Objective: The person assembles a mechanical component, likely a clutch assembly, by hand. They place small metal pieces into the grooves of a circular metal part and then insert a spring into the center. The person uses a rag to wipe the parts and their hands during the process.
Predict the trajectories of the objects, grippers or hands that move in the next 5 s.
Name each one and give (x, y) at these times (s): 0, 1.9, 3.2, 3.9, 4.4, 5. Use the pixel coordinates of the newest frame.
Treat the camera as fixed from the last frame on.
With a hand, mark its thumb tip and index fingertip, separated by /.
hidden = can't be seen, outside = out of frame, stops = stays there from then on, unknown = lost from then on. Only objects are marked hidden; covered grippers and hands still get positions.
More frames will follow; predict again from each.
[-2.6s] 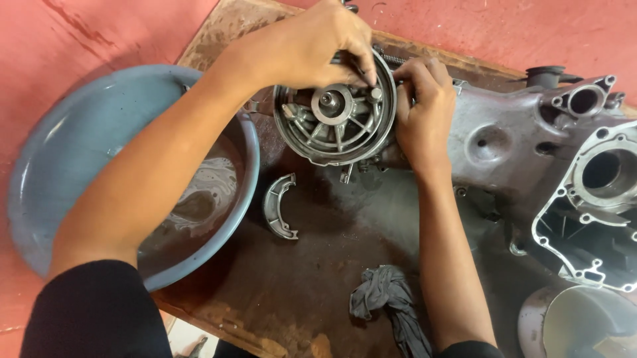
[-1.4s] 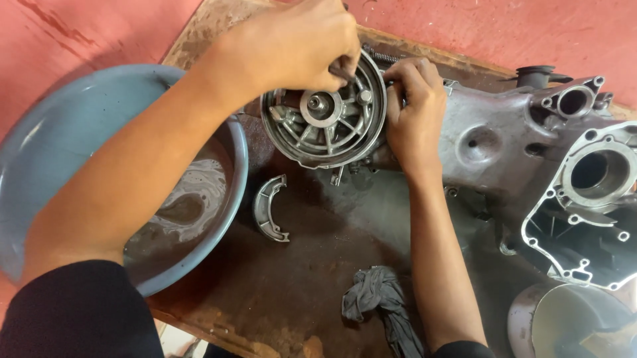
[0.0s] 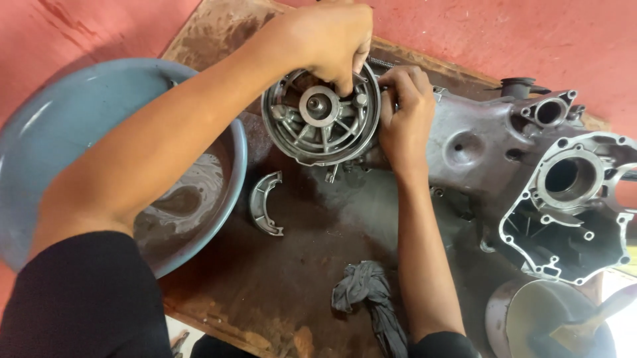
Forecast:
dark folded piece of sandpaper: (354, 82) hidden (329, 84) (281, 82) (305, 43) (328, 93)
right hand: (390, 90)/(386, 80) (393, 71)/(390, 59) (331, 85)/(324, 67) (287, 95)/(277, 81) (306, 63)/(303, 42) (326, 91)/(319, 77)

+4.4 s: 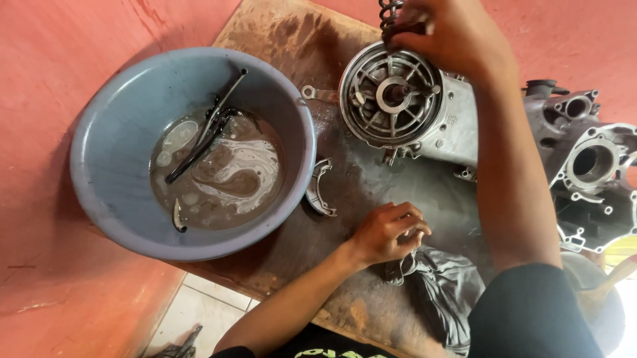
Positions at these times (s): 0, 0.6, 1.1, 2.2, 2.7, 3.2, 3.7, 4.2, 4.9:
dark folded piece of sandpaper: (400, 32) (415, 80) (413, 78) (403, 72) (404, 80) (411, 85) (424, 47) (483, 180) (541, 312)
left hand: (424, 235)/(425, 233) (420, 216)/(418, 208) (420, 221)/(421, 212) (416, 227)/(419, 220) (418, 228)/(420, 221) (417, 229)/(421, 222) (416, 231)/(420, 223) (419, 229)/(421, 224) (422, 235)/(428, 229)
right hand: (397, 51)/(397, 31) (412, 78)/(408, 65) (411, 84)/(405, 70) (405, 74)/(397, 67) (412, 85)/(407, 82) (417, 84)/(415, 79) (427, 58)/(432, 49) unknown

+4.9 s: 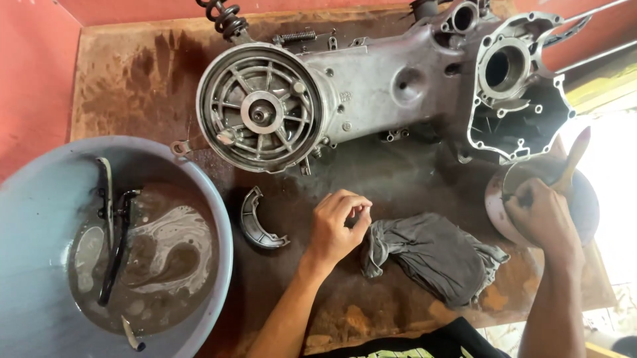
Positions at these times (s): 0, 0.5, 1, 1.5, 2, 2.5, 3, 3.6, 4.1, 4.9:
dark folded piece of sandpaper: (522, 198) (509, 203) (504, 208) (508, 204) (578, 157) (461, 156) (353, 208) (352, 203) (353, 201) (354, 198)
left hand: (367, 210)/(367, 204) (364, 208)/(365, 203) (365, 205)/(364, 203) (362, 206)/(363, 202) (365, 210)/(366, 204) (368, 208)/(364, 201) (353, 212)/(342, 211) (346, 207)/(337, 209) (354, 211)/(346, 193) (345, 205)/(342, 193)
right hand: (512, 200)/(517, 196) (509, 209)/(501, 191) (494, 214)/(489, 195) (499, 213)/(495, 188) (587, 166)/(612, 153) (467, 168)/(471, 158) (365, 208)/(364, 197) (366, 203)/(360, 193) (364, 204)/(368, 197) (360, 206)/(357, 194)

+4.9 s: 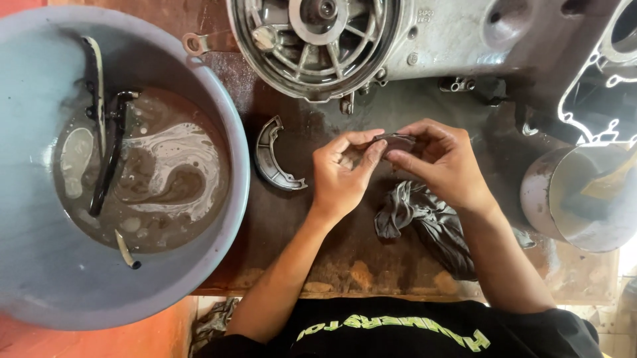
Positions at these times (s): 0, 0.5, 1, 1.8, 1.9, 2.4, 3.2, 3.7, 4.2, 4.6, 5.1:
dark folded piece of sandpaper: (394, 143) (495, 22) outside outside outside outside outside outside outside outside outside
left hand: (381, 149)/(379, 135) (359, 129)/(364, 126) (360, 122)/(353, 122) (363, 126)/(345, 138) (364, 126)/(345, 140) (366, 128)/(348, 142) (366, 129)/(349, 142) (370, 129)/(350, 141) stops
right hand: (399, 155)/(399, 139) (496, 38)/(522, 17) outside outside outside outside outside outside outside (279, 1)/outside outside

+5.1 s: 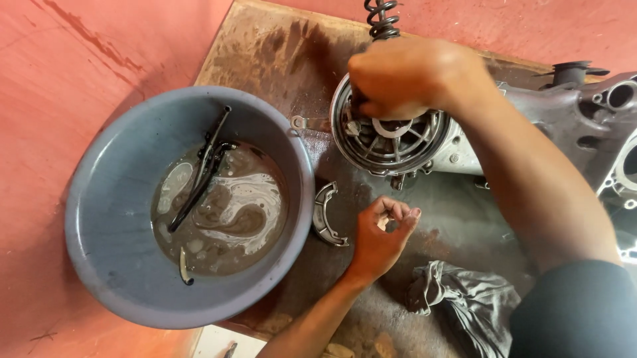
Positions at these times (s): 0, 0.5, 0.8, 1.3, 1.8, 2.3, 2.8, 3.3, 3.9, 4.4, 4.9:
dark folded piece of sandpaper: (356, 101) (367, 112) (368, 115) (357, 118) (362, 122) (357, 123) (356, 118) (360, 119) (355, 168) (337, 118) (337, 115)
left hand: (418, 213)/(403, 220) (418, 219)/(406, 213) (416, 221)/(411, 204) (421, 223)/(415, 208) (416, 222)/(412, 205) (413, 224)/(410, 205) (415, 224)/(411, 207) (393, 211)/(389, 190) (354, 182)/(361, 178) (342, 126)/(340, 124) (344, 121)/(345, 129)
right hand: (373, 107)/(390, 99) (376, 128)/(379, 114) (375, 134)/(376, 123) (370, 133)/(363, 117) (373, 140)/(365, 122) (371, 145)/(364, 125) (373, 144)/(365, 120) (374, 147)/(368, 127) (375, 199)/(371, 180) (457, 91)/(461, 84) (455, 91)/(458, 91)

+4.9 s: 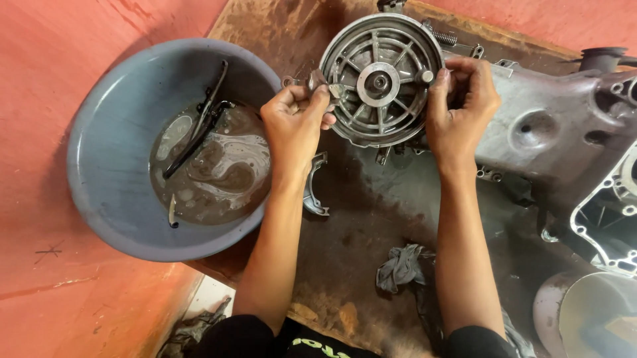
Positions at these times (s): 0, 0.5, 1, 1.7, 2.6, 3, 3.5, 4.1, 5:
dark folded piece of sandpaper: (317, 82) (324, 90) (315, 92) (311, 102) (322, 98) (316, 112) (326, 92) (339, 88) (317, 85)
left hand: (323, 88)/(325, 97) (333, 100)/(330, 110) (324, 89)/(323, 98) (317, 109)/(321, 106) (319, 95)/(315, 88) (323, 99)/(317, 94) (330, 93)/(327, 82) (346, 88)/(342, 70) (321, 88)/(318, 77)

